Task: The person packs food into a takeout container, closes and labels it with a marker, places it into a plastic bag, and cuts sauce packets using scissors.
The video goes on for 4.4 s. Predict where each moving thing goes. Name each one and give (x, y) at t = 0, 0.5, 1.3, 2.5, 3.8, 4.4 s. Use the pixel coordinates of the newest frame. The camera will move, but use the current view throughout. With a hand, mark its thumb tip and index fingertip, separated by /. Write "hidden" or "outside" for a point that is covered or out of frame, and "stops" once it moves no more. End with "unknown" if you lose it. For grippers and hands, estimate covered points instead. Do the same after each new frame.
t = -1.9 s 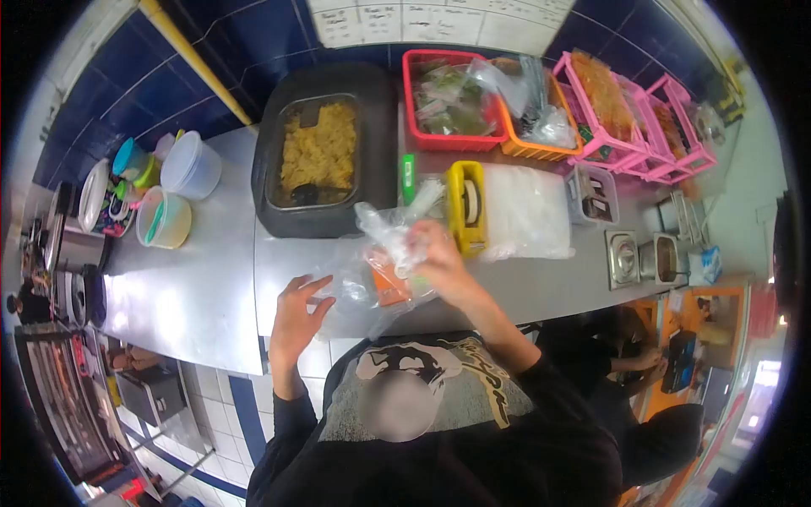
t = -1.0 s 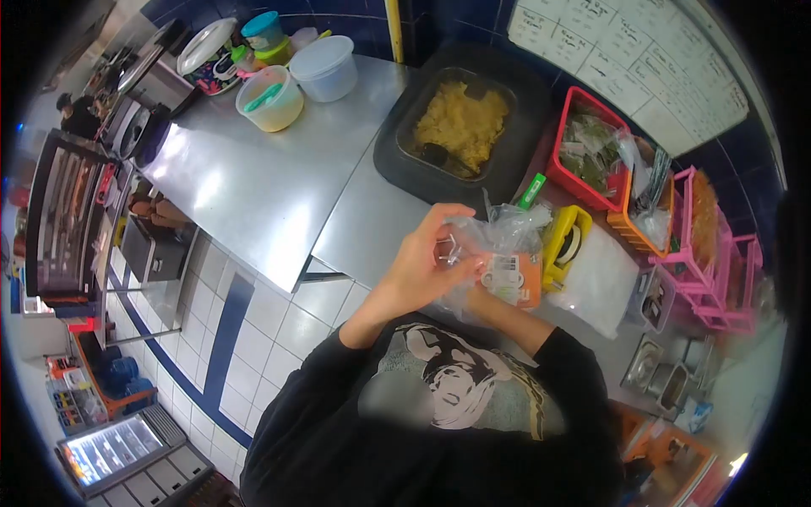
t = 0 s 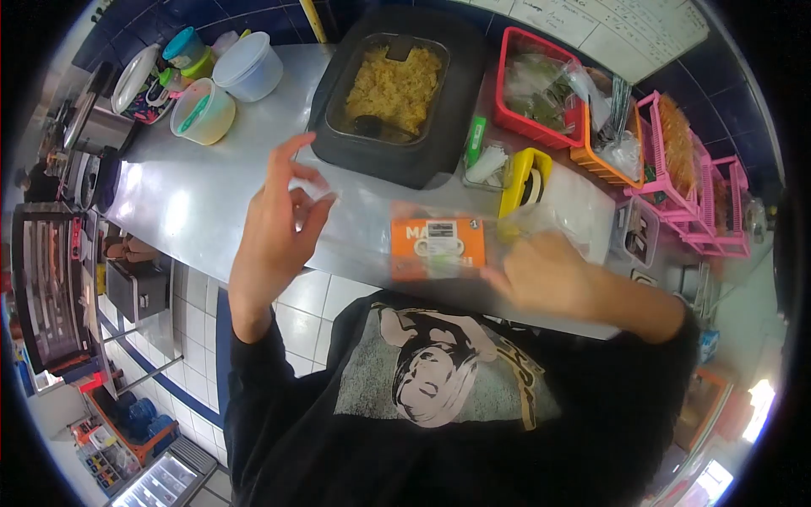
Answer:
orange takeout box: (437, 247) (437, 247) (410, 226) (401, 230) (413, 216) (401, 232)
clear plastic bag: (424, 234) (383, 228) (392, 246) (428, 234) (399, 246) (380, 211)
left hand: (330, 208)/(319, 147) (390, 250)/(336, 166) (401, 218)/(412, 222) (394, 233)/(398, 208) (387, 235)/(393, 222) (388, 228)/(391, 211)
right hand: (491, 282)/(519, 276) (412, 196)/(410, 170) (427, 311)/(410, 264) (493, 165)/(488, 159) (408, 224)/(410, 221) (400, 237)/(400, 231)

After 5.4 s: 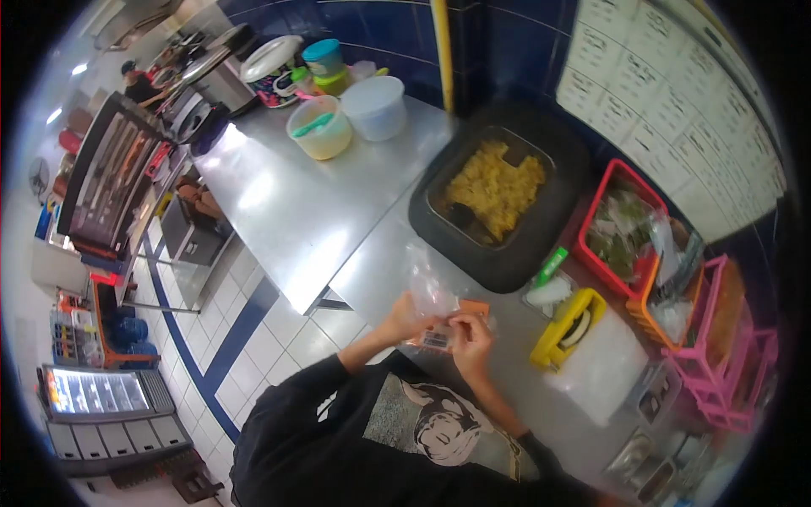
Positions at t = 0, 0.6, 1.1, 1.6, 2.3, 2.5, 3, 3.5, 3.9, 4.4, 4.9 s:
clear plastic bag: (436, 299) (415, 273) hidden hidden (439, 298) (555, 394) stops
black-handled scissors: hidden hidden (334, 98) (330, 94) (578, 296) (545, 435) (635, 459) (605, 473) (568, 452) (573, 469) (584, 468)
clear tub of sauce packets: (656, 392) (656, 392) (656, 392) (656, 392) (656, 392) (656, 392) (662, 402) (623, 458) (579, 438) (582, 457) (582, 457)
strip of brown sauce packets: hidden hidden hidden hidden hidden (669, 435) (668, 412) (626, 455) (575, 428) (559, 431) (589, 451)
left hand: (441, 315)/(443, 305) (420, 306)/(436, 282) (304, 229)/(304, 220) (309, 234)/(311, 227) (421, 271)/(428, 272) (557, 351)/(565, 355) (641, 412)/(646, 411) (579, 461)/(583, 463) (533, 445)/(545, 441) (557, 418)/(562, 424) (565, 427)/(571, 428)
right hand: (453, 328)/(453, 324) (465, 253)/(467, 254) (333, 97)/(337, 97) (331, 95)/(336, 88) (571, 299)/(575, 287) (534, 429)/(542, 420) (643, 452)/(636, 451) (603, 465)/(601, 469) (558, 445)/(562, 447) (572, 461)/(579, 466) (574, 468)/(580, 472)

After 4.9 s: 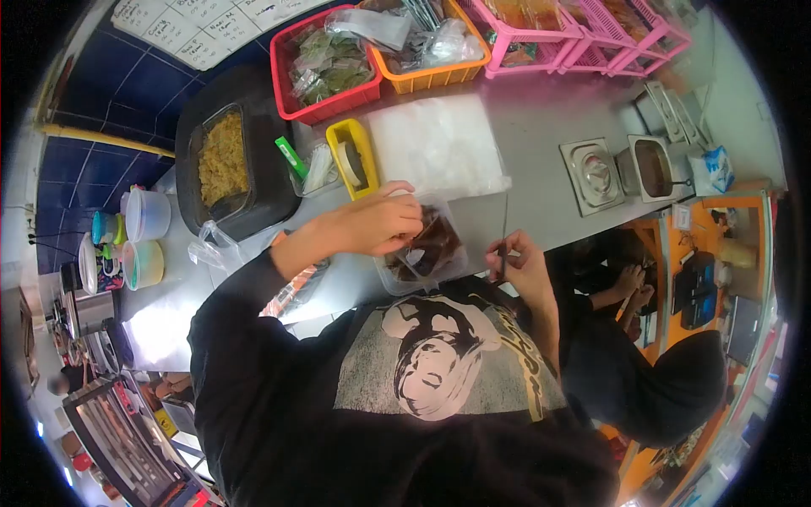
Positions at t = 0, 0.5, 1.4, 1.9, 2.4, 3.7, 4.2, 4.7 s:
black-handled scissors: (503, 246) (510, 243) (471, 263) (463, 264) (452, 271) (443, 282) (437, 280) (435, 278)
strip of brown sauce packets: (424, 241) (387, 244) (368, 233) (362, 229) (374, 242) (379, 259) stops
left hand: (403, 243)/(408, 237) (378, 213)/(368, 196) (386, 274)/(388, 187) (380, 274)/(381, 187) (387, 283)/(394, 203) (381, 284)/(393, 237) (380, 284)/(393, 234) (388, 283)/(402, 237)
right hand: (488, 258)/(506, 253) (526, 261)/(504, 235) (509, 294)/(473, 256) (488, 296)/(465, 259) (480, 299)/(461, 272) (456, 306)/(444, 282) (463, 302)/(437, 278) (456, 294)/(440, 282)

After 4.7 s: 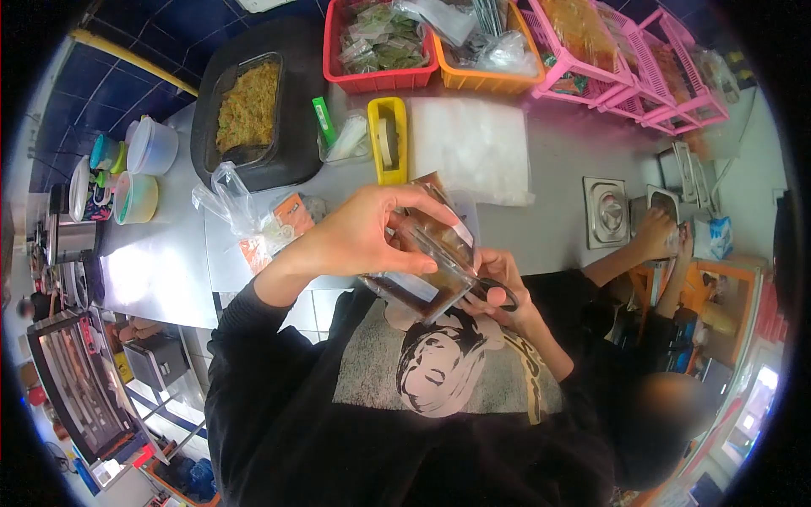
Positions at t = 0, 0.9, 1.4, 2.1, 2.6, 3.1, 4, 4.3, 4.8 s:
black-handled scissors: (465, 274) (469, 273) (467, 266) (458, 274) (485, 297) (527, 205) (513, 224) stops
strip of brown sauce packets: (422, 242) (442, 252) (447, 254) (408, 207) (429, 214) (418, 228) stops
single brown sauce packet: hidden hidden hidden (397, 239) (374, 230) (356, 223) stops
left hand: (431, 268)/(455, 225) (445, 285)/(467, 237) (447, 280)/(468, 226) (385, 237)/(415, 190) (415, 201)/(422, 186) (369, 199)/(374, 184) (206, 20)/(214, 19) (188, 28)/(194, 18) (119, 51)/(156, 31)
right hand: (497, 293)/(475, 278) (486, 283)/(455, 236) (507, 274)/(449, 249) (502, 296)/(466, 274) (484, 301)/(482, 281) (509, 219)/(514, 217) (270, 381)/(267, 376) (246, 354)/(230, 343) (292, 365)/(294, 359)

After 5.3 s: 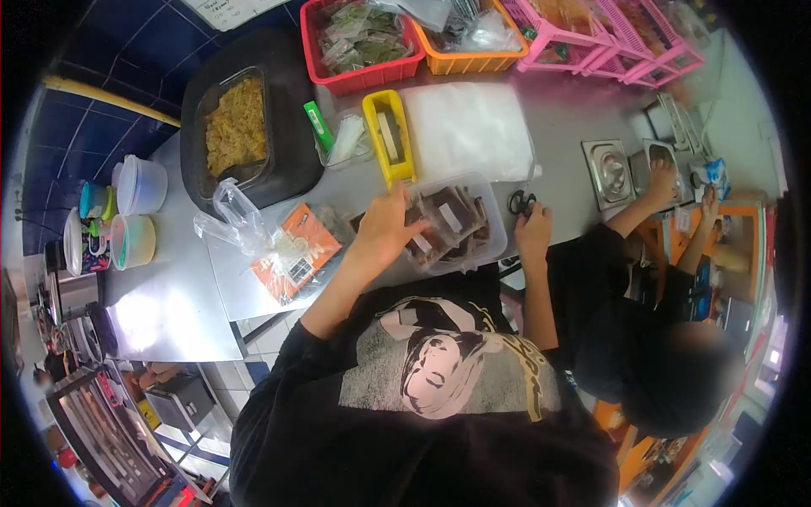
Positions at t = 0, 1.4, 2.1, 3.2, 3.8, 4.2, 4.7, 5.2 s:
black-handled scissors: (523, 196) (491, 256) (503, 257) (487, 263) (482, 262) (487, 267) (486, 268) (479, 271)
strip of brown sauce packets: (438, 224) (429, 221) (442, 219) (441, 243) (444, 249) (451, 254) (457, 243) (455, 246)
left hand: (423, 221)/(409, 203) (438, 239)/(446, 205) (456, 232)/(463, 204) (446, 246)/(458, 220) (453, 255)/(467, 227) (458, 262)/(473, 231) (443, 243)/(464, 214) (441, 256)/(464, 228)
right hand: (525, 214)/(534, 206) (527, 305)/(519, 289) (534, 300)/(522, 288) (508, 297)/(507, 294) (491, 294)/(498, 291) (490, 288)/(480, 285) (498, 290)/(476, 290) (484, 291)/(470, 295)

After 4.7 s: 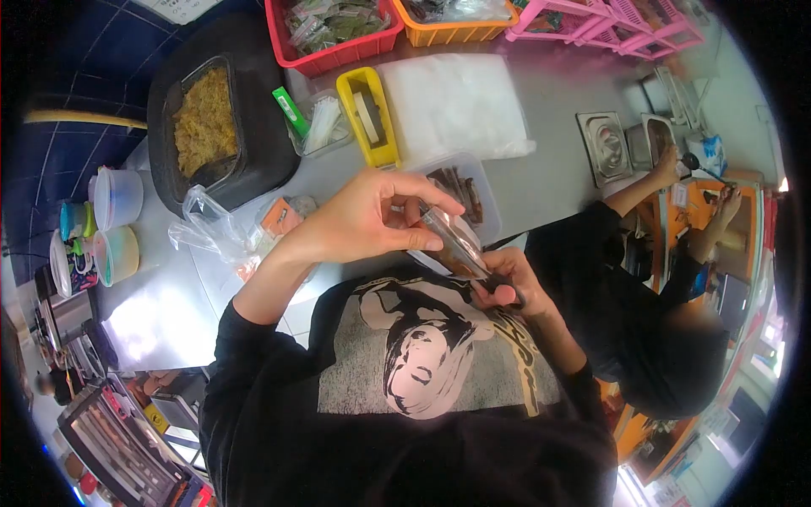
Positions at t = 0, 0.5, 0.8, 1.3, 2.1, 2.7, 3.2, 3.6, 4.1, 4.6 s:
black-handled scissors: (484, 271) (476, 273) (470, 273) (479, 269) (490, 266) (476, 270) (477, 264) (474, 264) (472, 265) (466, 267)
strip of brown sauce packets: (451, 241) (449, 244) (444, 249) (408, 194) (407, 230) (402, 231) (407, 227) (404, 227) (406, 235) (408, 247)
left hand: (436, 248)/(458, 213) (434, 262)/(458, 227) (434, 270)/(461, 232) (376, 191)/(400, 163) (382, 243)/(365, 165) (400, 235)/(407, 224) (397, 227)/(408, 214) (396, 233)/(409, 214) (398, 248)/(420, 211) (407, 264)/(433, 224)
right hand: (499, 297)/(473, 290) (482, 295)/(467, 294) (472, 297)/(457, 291) (531, 304)/(489, 304) (536, 293)/(486, 292) (530, 300)/(492, 296) (529, 297)/(494, 290) (509, 295)/(488, 289) (494, 293)/(484, 286) (476, 296)/(486, 284)

